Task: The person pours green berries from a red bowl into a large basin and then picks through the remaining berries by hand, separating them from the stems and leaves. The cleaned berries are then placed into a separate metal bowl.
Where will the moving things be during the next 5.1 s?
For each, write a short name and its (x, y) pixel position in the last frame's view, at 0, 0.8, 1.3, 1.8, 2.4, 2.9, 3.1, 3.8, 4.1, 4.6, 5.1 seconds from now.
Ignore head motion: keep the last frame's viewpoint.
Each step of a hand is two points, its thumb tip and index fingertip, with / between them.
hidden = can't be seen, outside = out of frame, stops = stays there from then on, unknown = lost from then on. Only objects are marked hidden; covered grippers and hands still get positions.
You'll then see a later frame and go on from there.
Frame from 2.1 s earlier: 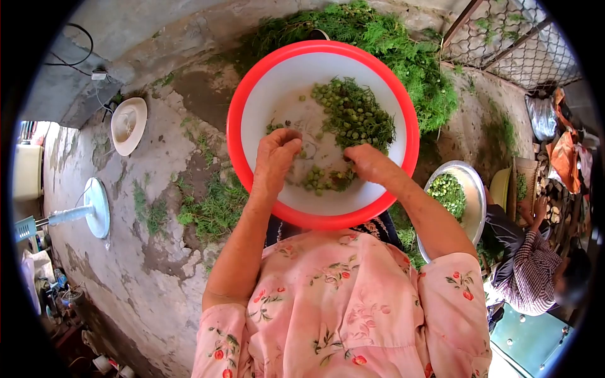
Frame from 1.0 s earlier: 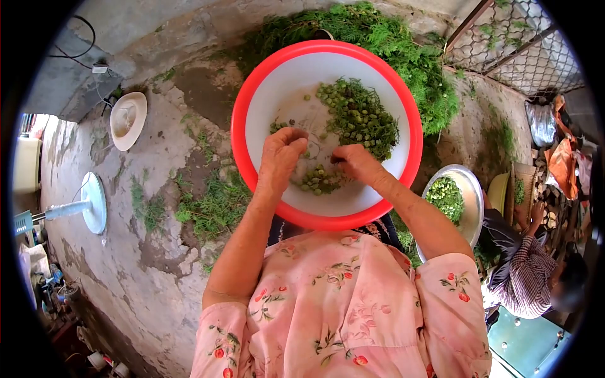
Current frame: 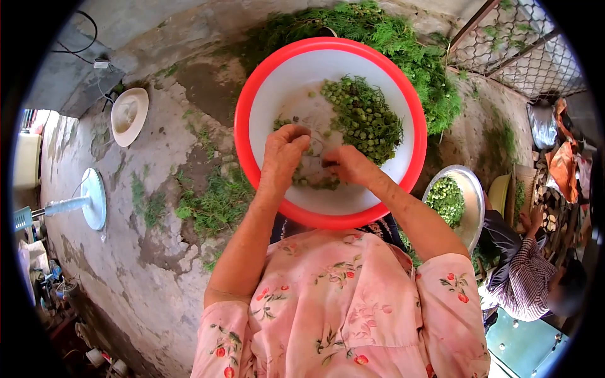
right hand: (334, 173)/(323, 165) (334, 206)/(328, 201) (414, 204)/(413, 199) (372, 171)/(367, 168) (355, 149)/(347, 142) (353, 165)/(348, 162) (348, 173)/(345, 167) (358, 162)/(353, 158) (359, 171)/(353, 167) (352, 184)/(341, 174) (338, 192)/(326, 182)

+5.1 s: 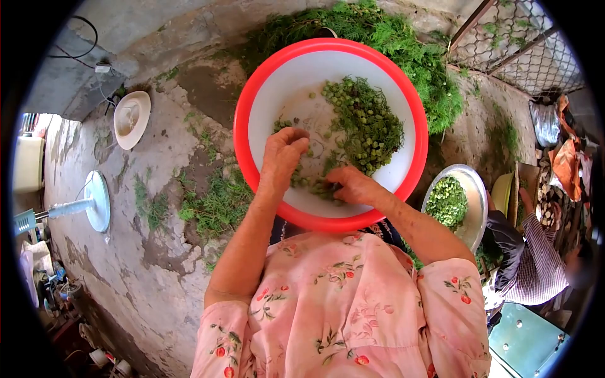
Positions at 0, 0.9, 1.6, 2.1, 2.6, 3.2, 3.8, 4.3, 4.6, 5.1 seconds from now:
small clump of green leaves and stems: hidden hidden hidden hidden hidden hidden hidden (348, 179) (342, 185) (362, 195)
left hand: (306, 139)/(308, 136) (306, 139)/(309, 136) (305, 138)/(309, 135) (311, 148)/(315, 141) (323, 152)/(324, 147) (313, 151)/(313, 146) stops
right hand: (337, 193)/(325, 183) (336, 182)/(329, 174) (343, 179)/(342, 173) (335, 167)/(333, 162) (327, 159)/(322, 149) (350, 150)/(348, 138) (347, 179)/(337, 175) (361, 176)/(343, 169) (351, 187)/(340, 180) (368, 201)/(365, 197)

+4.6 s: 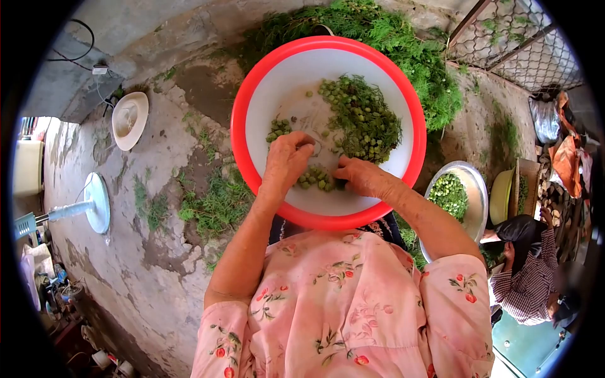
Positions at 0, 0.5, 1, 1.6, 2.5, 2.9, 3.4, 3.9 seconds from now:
small clump of green leaves and stems: (341, 183) (362, 193) (424, 198) hidden hidden hidden hidden hidden
right hand: (350, 185)/(338, 178) (367, 199)/(364, 196) (434, 181)/(432, 181) (360, 162)/(356, 149) (367, 143)/(370, 138) (431, 148)/(434, 138) (351, 178)/(347, 174) (348, 167)/(343, 166)

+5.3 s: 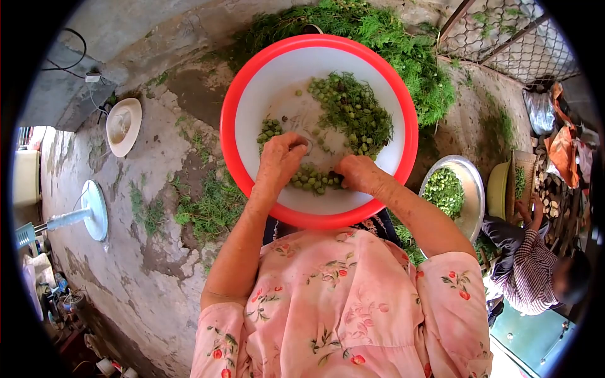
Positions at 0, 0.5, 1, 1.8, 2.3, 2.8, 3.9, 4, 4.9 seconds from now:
left hand: (302, 147)/(303, 143) (302, 148)/(302, 145) (317, 160)/(317, 156) (300, 144)/(305, 141) (306, 144)/(309, 141) (296, 138)/(299, 135) (282, 130)/(286, 126) stops
right hand: (346, 180)/(343, 177) (344, 185)/(342, 180) (331, 175)/(330, 170) (413, 168)/(410, 163) (434, 164)/(435, 156) (353, 172)/(349, 167) (346, 172)/(348, 169) (344, 170)/(344, 167) (357, 175)/(357, 169)

